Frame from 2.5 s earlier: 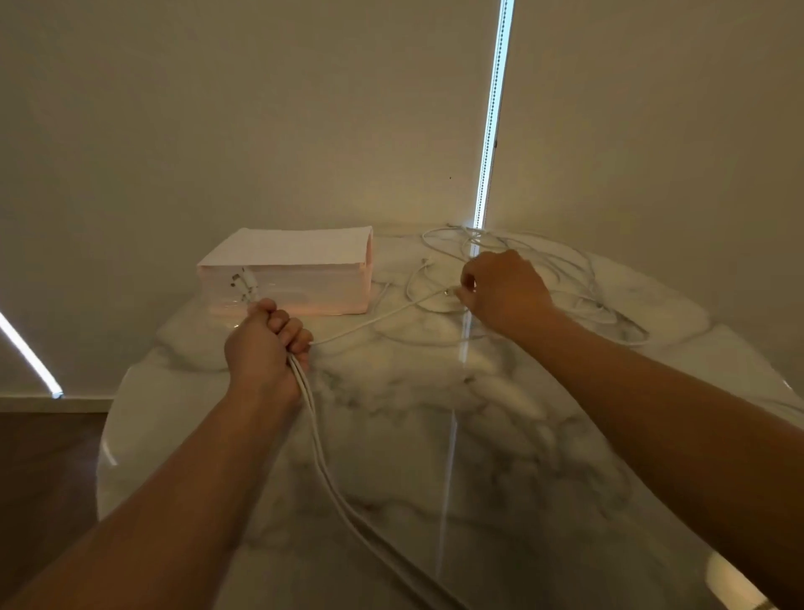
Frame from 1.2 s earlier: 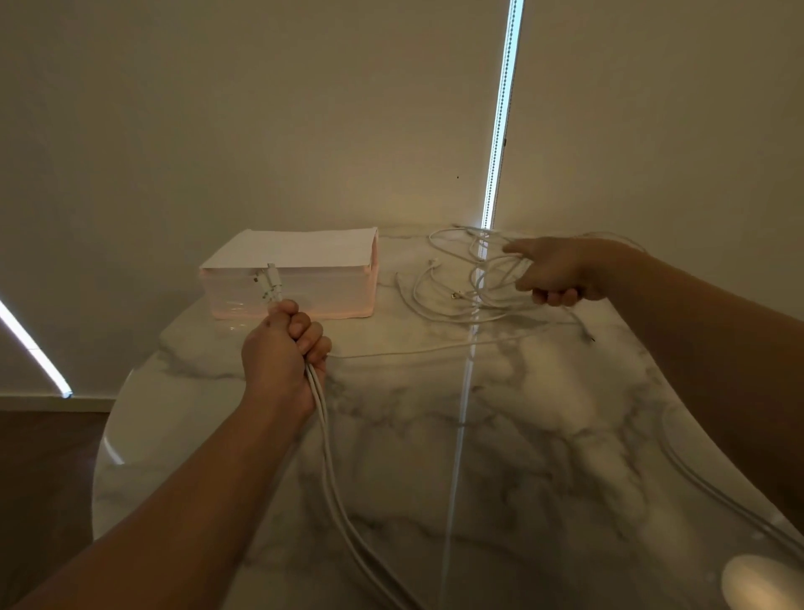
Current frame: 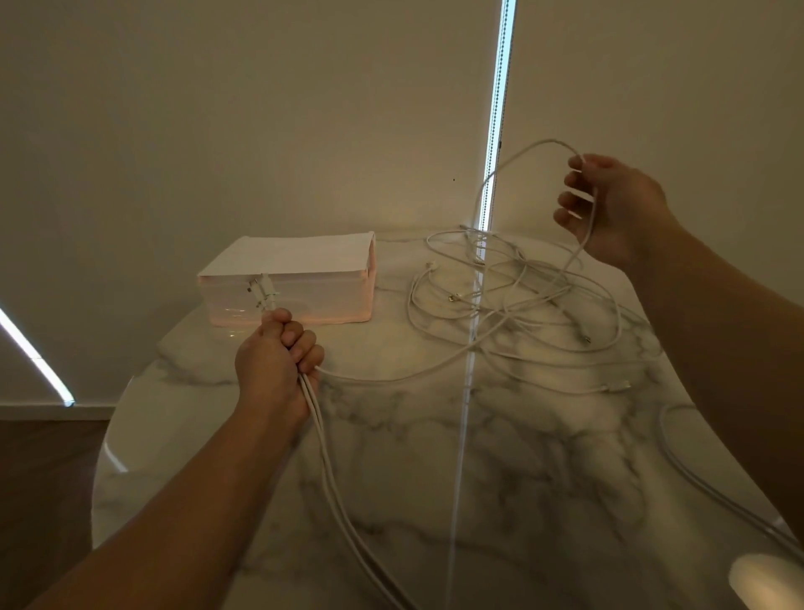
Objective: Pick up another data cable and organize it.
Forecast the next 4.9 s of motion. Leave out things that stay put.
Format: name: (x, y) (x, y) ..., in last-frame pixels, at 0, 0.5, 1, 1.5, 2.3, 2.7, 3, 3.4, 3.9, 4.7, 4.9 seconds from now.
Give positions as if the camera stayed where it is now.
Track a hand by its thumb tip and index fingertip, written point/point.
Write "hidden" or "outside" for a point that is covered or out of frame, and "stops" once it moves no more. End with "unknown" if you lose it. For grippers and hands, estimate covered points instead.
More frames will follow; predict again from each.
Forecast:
bundle of white data cables: (324, 453) (320, 455) (321, 454) (323, 460) (320, 455) (317, 450) (323, 457) (317, 466) (318, 466) (320, 476) (327, 479)
left hand: (283, 314)/(289, 317) (277, 313)/(278, 314) (279, 316)/(276, 313) (271, 313)/(269, 313) (261, 311)/(270, 316) (264, 312)/(269, 315) (260, 310)/(267, 313) (249, 306)/(261, 309) (250, 311)/(268, 313) (257, 342)/(256, 332) (252, 349)/(250, 335)
right hand: (580, 167)/(571, 162) (497, 175)/(467, 197) (553, 345)/(513, 361) (602, 389)/(638, 387) (636, 296)/(630, 278) (510, 306)/(539, 302) (548, 274)/(540, 283) (440, 289)/(438, 295) (277, 366)/(294, 399) (285, 388)/(291, 406) (286, 400)/(290, 412)

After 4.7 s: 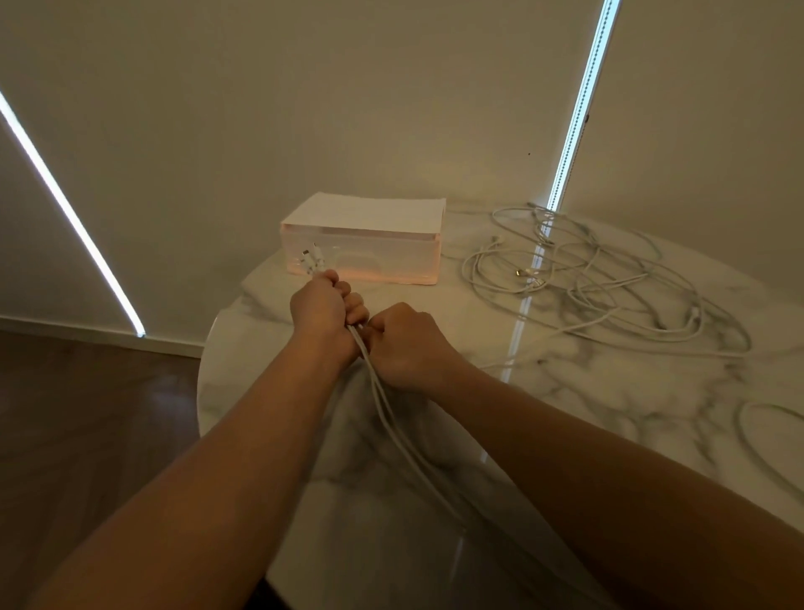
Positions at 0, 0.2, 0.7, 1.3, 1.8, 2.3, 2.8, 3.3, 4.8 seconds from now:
bundle of white data cables: (387, 418) (393, 421) (391, 374) (409, 391) (412, 393) (401, 369) (408, 376) (396, 354) (467, 407)
left hand: (338, 288)/(341, 278) (333, 295)/(335, 279) (306, 300)/(292, 287) (319, 298)/(294, 289) (316, 297)/(295, 285) (301, 292)/(297, 277) (305, 295)/(300, 280) (293, 299)/(279, 288) (488, 359)/(466, 401)
right hand: (363, 333)/(366, 350) (362, 344)/(365, 355) (403, 390)/(404, 393) (421, 413)/(420, 411) (427, 380)/(419, 397) (374, 330)/(361, 351) (372, 319)/(367, 354) (402, 349)/(408, 359) (466, 395)/(462, 407)

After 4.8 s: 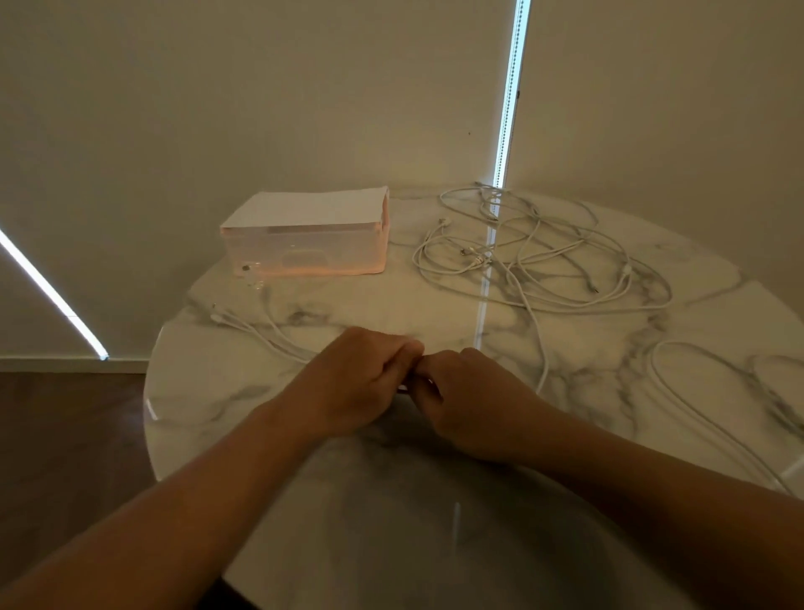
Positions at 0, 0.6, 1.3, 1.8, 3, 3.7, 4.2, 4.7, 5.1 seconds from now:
bundle of white data cables: (407, 387) (415, 402) (419, 394) (428, 398) (517, 434) (523, 429) (514, 443) (496, 424) (500, 443)
left hand: (420, 340)/(403, 382) (412, 360)/(406, 405) (403, 355)/(376, 391) (355, 349)/(324, 384) (519, 426)/(510, 432) (509, 436)/(494, 441) (479, 430)/(450, 441) (374, 391)/(354, 409) (381, 416)/(354, 433)
right hand: (405, 376)/(405, 388) (414, 375)/(420, 415) (434, 386)/(452, 406) (485, 398)/(493, 401) (536, 448)/(540, 421) (546, 441)/(546, 422) (565, 446)/(570, 438) (637, 445)/(636, 442) (652, 439)/(651, 438)

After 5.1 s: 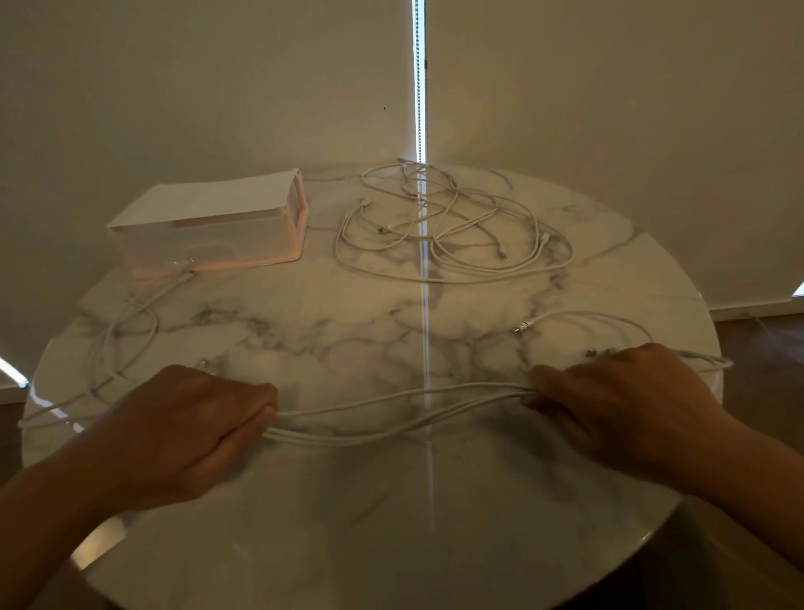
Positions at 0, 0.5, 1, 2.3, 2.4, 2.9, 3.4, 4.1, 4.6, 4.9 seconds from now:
bundle of white data cables: (396, 415) (482, 408) (478, 379) (445, 360) (440, 364) (435, 354) (411, 344) (373, 364) (355, 353) (353, 362)
left hand: (269, 407)/(250, 428) (507, 421)/(490, 384) (459, 383)/(430, 388) (381, 359)/(348, 370) (395, 364)/(364, 370) (388, 367)/(370, 376) (345, 363)/(324, 374) (368, 367)/(353, 385) (332, 349)/(361, 370) (268, 323)/(273, 329)
right hand: (530, 391)/(541, 390) (502, 409)/(522, 399) (503, 380)/(525, 374) (523, 364)/(552, 355) (482, 374)/(504, 345) (495, 352)/(507, 353) (519, 341)/(535, 323) (382, 379)/(401, 391) (382, 356)/(406, 378) (381, 374)/(414, 394)

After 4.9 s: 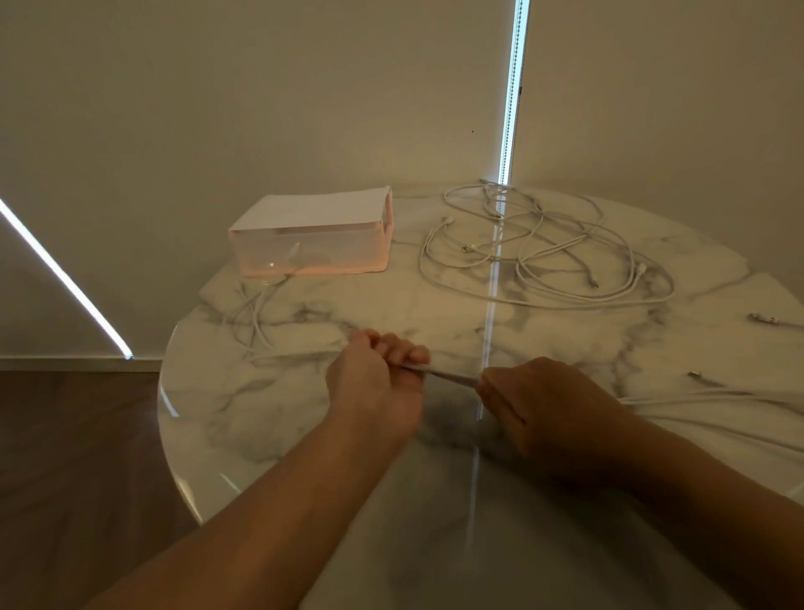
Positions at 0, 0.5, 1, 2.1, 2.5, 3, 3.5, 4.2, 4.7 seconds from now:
bundle of white data cables: (446, 375) (422, 374) (354, 336) (384, 343) (396, 387) (385, 381) (381, 340) (377, 355) (382, 384)
left hand: (366, 329)/(375, 335) (271, 319)/(260, 303) (284, 307)/(274, 302) (320, 252)/(324, 251) (347, 259)/(354, 264) (353, 255)/(369, 267) (312, 266)/(321, 270) (303, 253)/(316, 258) (327, 260)/(337, 265)
right hand: (473, 389)/(507, 414) (546, 424)/(572, 454) (336, 359)/(363, 329) (409, 386)/(437, 411) (366, 232)/(395, 263) (348, 218)/(356, 234) (350, 345)/(365, 369) (370, 370)/(392, 393) (347, 407)/(420, 409)

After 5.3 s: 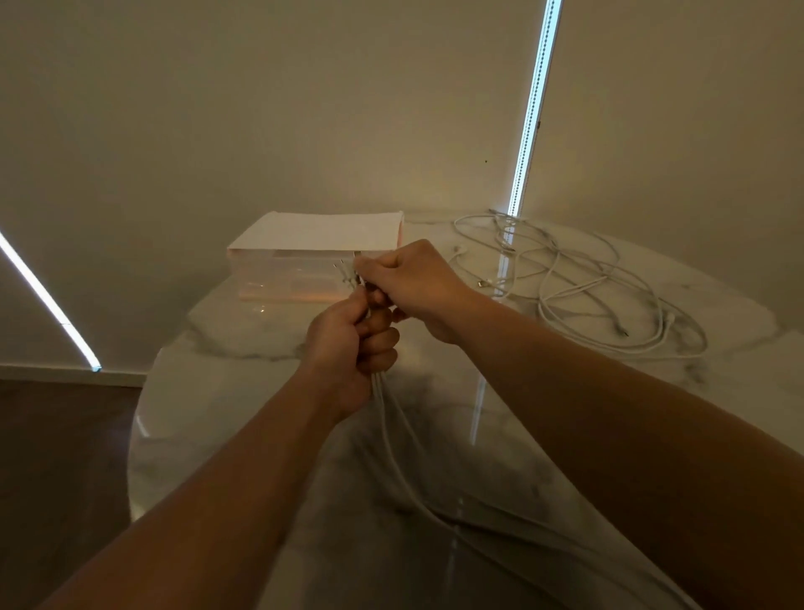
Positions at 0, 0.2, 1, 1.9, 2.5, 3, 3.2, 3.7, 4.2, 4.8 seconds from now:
bundle of white data cables: (392, 447) (405, 444) (400, 439) (410, 437) (415, 446) (416, 450) (415, 450) (409, 452) (413, 450) (429, 454)
single white data cable: (603, 353) (603, 353) (489, 362) (497, 372) (437, 391) (429, 386) (428, 386) (431, 388) (424, 391) (423, 393)
left hand: (365, 286)/(380, 306) (352, 295)/(359, 308) (340, 294)/(354, 309) (346, 293)/(367, 306) (345, 291)/(381, 299) (356, 293)/(392, 298) (357, 291)/(393, 299) (364, 289)/(395, 303) (345, 292)/(370, 302) (332, 288)/(356, 301)
right hand: (356, 259)/(362, 294) (383, 273)/(382, 306) (473, 358)/(477, 365) (417, 280)/(400, 289) (380, 333)/(374, 351) (380, 330)/(376, 353) (379, 329)/(376, 353) (376, 325)/(379, 355) (373, 355)/(384, 362) (373, 347)/(394, 367)

